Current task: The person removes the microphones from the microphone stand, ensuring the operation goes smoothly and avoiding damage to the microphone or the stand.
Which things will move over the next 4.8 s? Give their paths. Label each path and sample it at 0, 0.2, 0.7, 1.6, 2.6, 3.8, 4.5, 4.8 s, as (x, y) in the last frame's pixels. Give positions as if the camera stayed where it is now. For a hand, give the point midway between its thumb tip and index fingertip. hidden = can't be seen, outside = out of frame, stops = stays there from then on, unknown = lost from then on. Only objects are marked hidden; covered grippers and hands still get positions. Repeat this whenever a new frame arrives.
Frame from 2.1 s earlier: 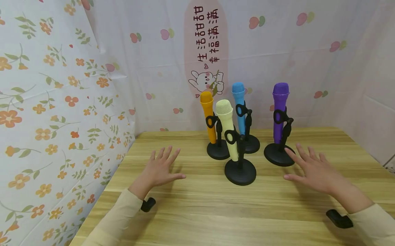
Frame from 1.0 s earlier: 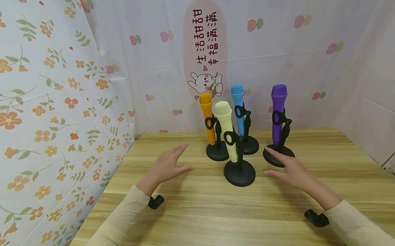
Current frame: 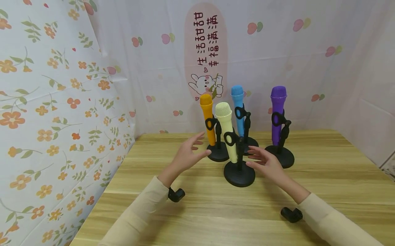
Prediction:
left hand: (211, 141) (215, 138) (222, 131) (228, 125) stops
right hand: (251, 154) (248, 153) (245, 152) stops

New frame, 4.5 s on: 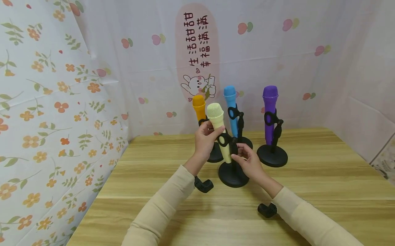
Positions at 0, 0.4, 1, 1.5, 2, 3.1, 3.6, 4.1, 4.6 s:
pale yellow microphone: (221, 133) (221, 133) (221, 132) (220, 129) (219, 128) (217, 124) (216, 123) (213, 121) (210, 120)
left hand: (222, 124) (222, 124) (222, 122) (222, 121) (221, 119) (218, 114) (216, 113) (212, 111) (209, 111)

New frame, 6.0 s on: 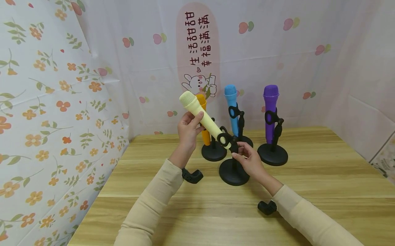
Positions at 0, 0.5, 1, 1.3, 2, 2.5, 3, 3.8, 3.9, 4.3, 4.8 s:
pale yellow microphone: (206, 120) (204, 121) (202, 121) (201, 121) (198, 122) (195, 123) (194, 123) (183, 125) (183, 127) (180, 132) (177, 135)
left hand: (203, 111) (200, 112) (198, 112) (196, 112) (191, 113) (189, 115) (186, 116) (176, 116) (177, 117) (174, 121) (171, 123)

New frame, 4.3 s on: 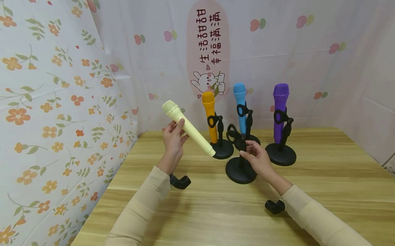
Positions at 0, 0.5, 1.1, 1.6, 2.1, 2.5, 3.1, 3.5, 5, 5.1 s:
pale yellow microphone: (189, 128) (186, 132) (183, 138) (179, 143) (174, 149) (170, 157) (159, 165) (149, 172) (129, 187) (128, 188)
black microphone stand: (241, 156) (241, 156) (241, 156) (242, 155) (241, 154) (236, 153) (223, 147) (213, 143) (191, 138) (190, 138)
left hand: (183, 118) (180, 120) (179, 125) (175, 131) (170, 138) (167, 144) (157, 151) (148, 157) (134, 171) (134, 172)
right hand: (244, 148) (244, 148) (244, 148) (244, 148) (244, 146) (238, 144) (225, 138) (214, 135) (189, 128) (189, 127)

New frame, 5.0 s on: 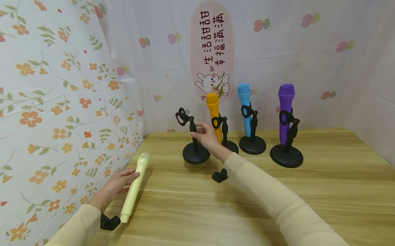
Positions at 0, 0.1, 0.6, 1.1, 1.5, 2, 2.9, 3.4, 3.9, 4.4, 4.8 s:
pale yellow microphone: (135, 187) (134, 189) (132, 192) (131, 195) stops
left hand: (139, 171) (139, 172) (137, 176) (136, 181) (138, 183) (138, 185) (138, 185) (139, 185) (139, 184) (138, 182) (135, 175)

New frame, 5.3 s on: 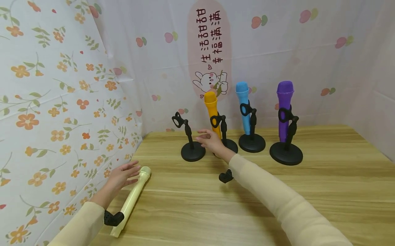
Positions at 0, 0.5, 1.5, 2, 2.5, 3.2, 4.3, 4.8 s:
left hand: (140, 164) (153, 156) (182, 142) (194, 131) (205, 120) (211, 112) (214, 108) (214, 108)
right hand: (199, 136) (206, 137) (222, 139) (230, 136) (232, 134) (229, 130) (225, 126) (225, 126)

